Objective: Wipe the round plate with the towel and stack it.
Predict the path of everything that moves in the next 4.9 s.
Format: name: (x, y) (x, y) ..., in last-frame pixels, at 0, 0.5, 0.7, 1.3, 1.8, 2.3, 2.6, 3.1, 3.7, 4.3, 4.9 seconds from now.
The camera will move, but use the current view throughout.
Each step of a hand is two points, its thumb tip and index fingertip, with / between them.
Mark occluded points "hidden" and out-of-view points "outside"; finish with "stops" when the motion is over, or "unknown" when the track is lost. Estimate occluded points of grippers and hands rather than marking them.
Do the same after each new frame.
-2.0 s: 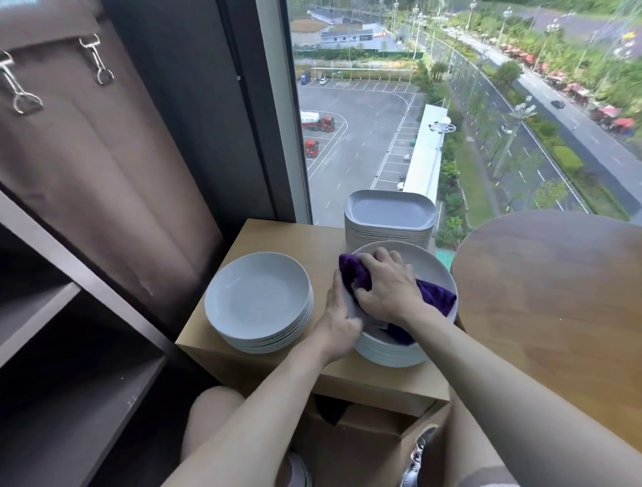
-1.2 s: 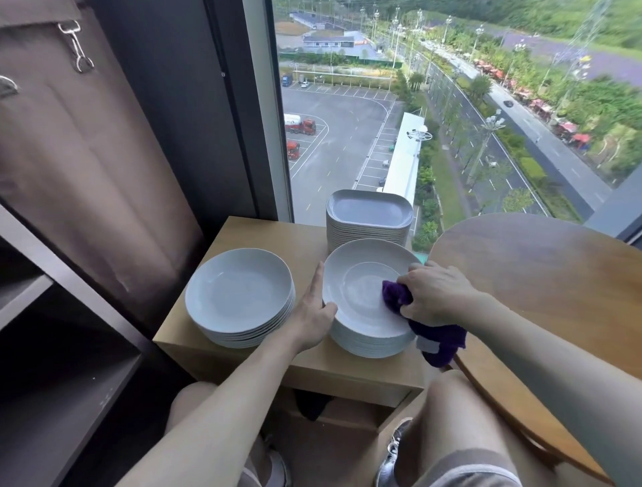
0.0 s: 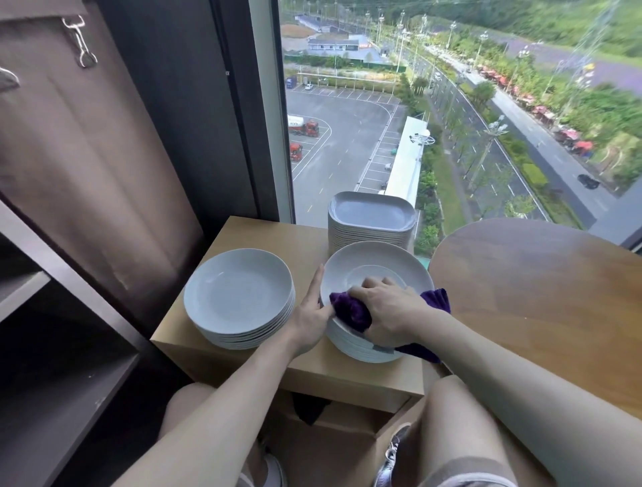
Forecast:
purple towel: (353, 311) (428, 307) (400, 296) (401, 349) (440, 305) (436, 280) (376, 291) (397, 324) (417, 278) (399, 330) (443, 282)
left hand: (339, 305)/(323, 263) (328, 311)/(325, 265) (330, 309)/(324, 264) (336, 309)/(325, 267) (331, 313)/(325, 266) (332, 311)/(324, 269) (329, 295)/(324, 264) (327, 299)/(322, 266) (327, 301)/(321, 265) stops
right hand: (355, 329)/(349, 304) (401, 277)/(400, 264) (376, 274)/(370, 252) (357, 322)/(356, 311) (411, 281)/(404, 268) (373, 273)/(370, 255) (340, 292)/(342, 279) (389, 326)/(388, 318) (393, 276)/(391, 267) (356, 319)/(370, 318) (396, 267)/(391, 259)

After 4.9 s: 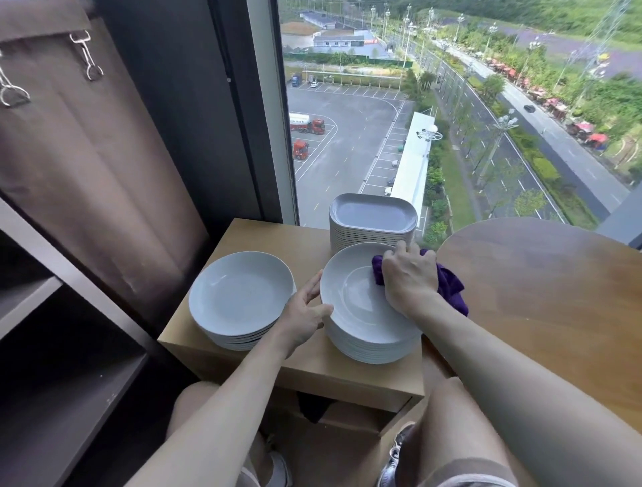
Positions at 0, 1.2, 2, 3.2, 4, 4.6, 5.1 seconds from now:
purple towel: (444, 284) (393, 292) (384, 296) (343, 281) (335, 291) (416, 299) (420, 306)
round white plate: (374, 292) (374, 292) (373, 292) (259, 274) (239, 287) stops
left hand: (330, 308)/(327, 268) (328, 296)/(329, 268) (319, 286)/(324, 280) (206, 297)/(203, 283) (193, 303)/(189, 296) (242, 295)/(229, 277) (329, 311)/(327, 274)
right hand: (397, 270)/(393, 262) (403, 310)/(397, 289) (391, 307)/(387, 289) (343, 290)/(343, 268) (336, 303)/(336, 282) (411, 284)/(412, 270) (417, 284)/(420, 268)

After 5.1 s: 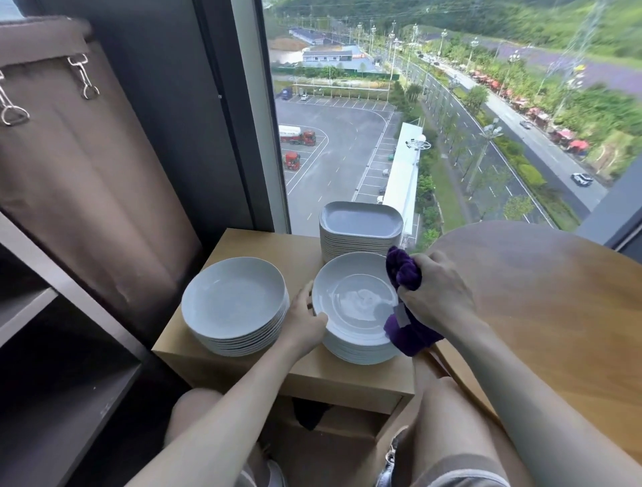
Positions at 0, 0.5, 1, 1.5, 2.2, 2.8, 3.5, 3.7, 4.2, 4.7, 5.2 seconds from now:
purple towel: (406, 306) (393, 301) (334, 299) (413, 362) (402, 292) (368, 315) (426, 280) (412, 286) (420, 307) (430, 289) (404, 317)
left hand: (321, 314)/(318, 278) (325, 321)/(317, 282) (317, 327)/(327, 285) (319, 311)/(317, 282) (320, 310)/(316, 283) (321, 314)/(316, 286) stops
right hand: (403, 285)/(406, 270) (380, 275)/(372, 260) (321, 314)/(329, 292) (377, 336)/(372, 326) (326, 298)/(336, 279) (338, 331)/(335, 324) (370, 270)/(376, 265) (341, 277)/(350, 273) (357, 324)/(367, 326) (371, 276)/(382, 275) (325, 316)/(336, 305)

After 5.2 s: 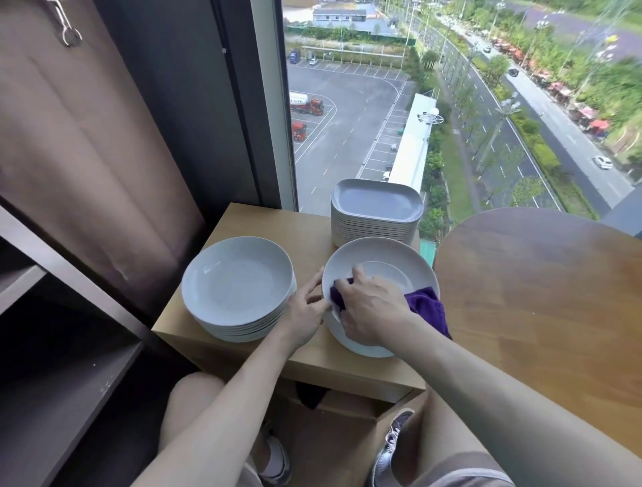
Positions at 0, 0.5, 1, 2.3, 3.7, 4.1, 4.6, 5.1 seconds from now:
purple towel: (421, 309) (386, 297) (422, 309) (388, 294) (350, 312) (354, 316) (373, 319) (412, 310)
round white plate: (380, 288) (380, 287) (378, 287) (378, 280) (235, 271) (236, 271) (240, 273) (236, 276)
left hand: (329, 304)/(330, 267) (333, 303)/(332, 264) (329, 303)/(329, 267) (328, 285)/(327, 251) (195, 298)/(187, 269) (191, 295)/(191, 288) (197, 299)/(183, 286) (335, 295)/(319, 268)
right hand: (335, 304)/(348, 292) (393, 298)/(398, 302) (343, 295)/(351, 289) (385, 311)/(393, 301) (344, 321)/(348, 299) (345, 322)/(349, 301) (363, 318)/(365, 296) (394, 277)/(395, 259)

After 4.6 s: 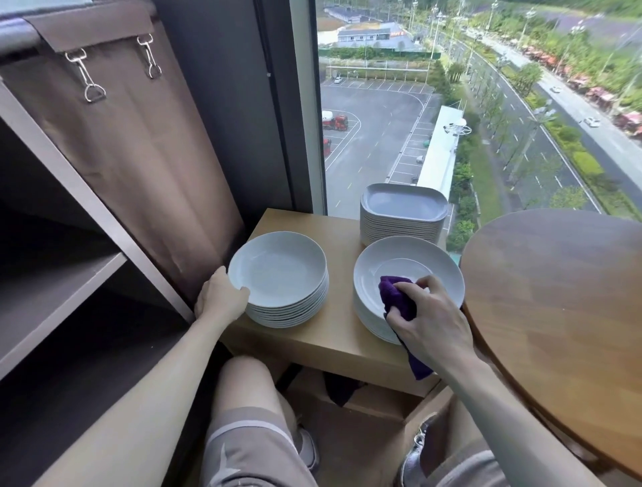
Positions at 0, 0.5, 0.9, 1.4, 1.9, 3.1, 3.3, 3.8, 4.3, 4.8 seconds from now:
purple towel: (401, 306) (438, 300) (421, 260) (440, 280) (431, 329) (454, 289) (450, 291) (454, 274) (444, 300) (447, 268)
left hand: (242, 289)/(229, 278) (365, 286)/(350, 263) (363, 297)/(360, 262) (369, 300)/(358, 266) (359, 291)/(357, 263) (358, 295)/(357, 264) (358, 292)/(356, 263) (360, 290)/(354, 262) (359, 288)/(352, 265) (360, 288)/(355, 261)
right hand: (393, 305)/(394, 287) (422, 269)/(422, 254) (415, 258)/(421, 257) (373, 275)/(365, 268) (393, 313)/(402, 317) (385, 298)/(381, 293) (407, 299)/(409, 298) (384, 267)/(386, 264) (400, 313)/(399, 313) (425, 257)/(429, 257)

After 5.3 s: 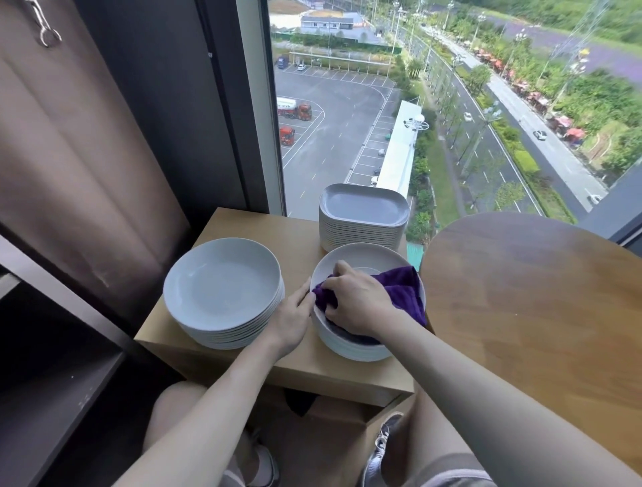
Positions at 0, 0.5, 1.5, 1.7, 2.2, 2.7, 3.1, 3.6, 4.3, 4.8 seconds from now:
purple towel: (396, 294) (422, 321) (406, 297) (417, 311) (408, 301) (413, 313) (377, 319) (337, 324) (341, 335) (386, 351)
round white plate: (367, 292) (366, 293) (365, 293) (366, 293) (365, 290) (355, 290) (292, 276) (225, 280) (221, 280) (220, 283)
left hand: (312, 290)/(315, 275) (319, 302)/(315, 271) (322, 306)/(320, 273) (318, 308)/(319, 273) (319, 295)/(317, 258) (305, 304)/(303, 264) (245, 302)/(230, 262) (181, 315)/(180, 277) (176, 312)/(177, 281) (319, 311)/(318, 283)
right hand: (326, 298)/(332, 297) (390, 312)/(396, 306) (326, 304)/(344, 302) (341, 312)/(357, 318) (360, 306)/(370, 312) (403, 302)/(402, 286) (364, 304)/(366, 283) (324, 315)/(325, 301) (328, 319)/(331, 299) (370, 311)/(370, 297)

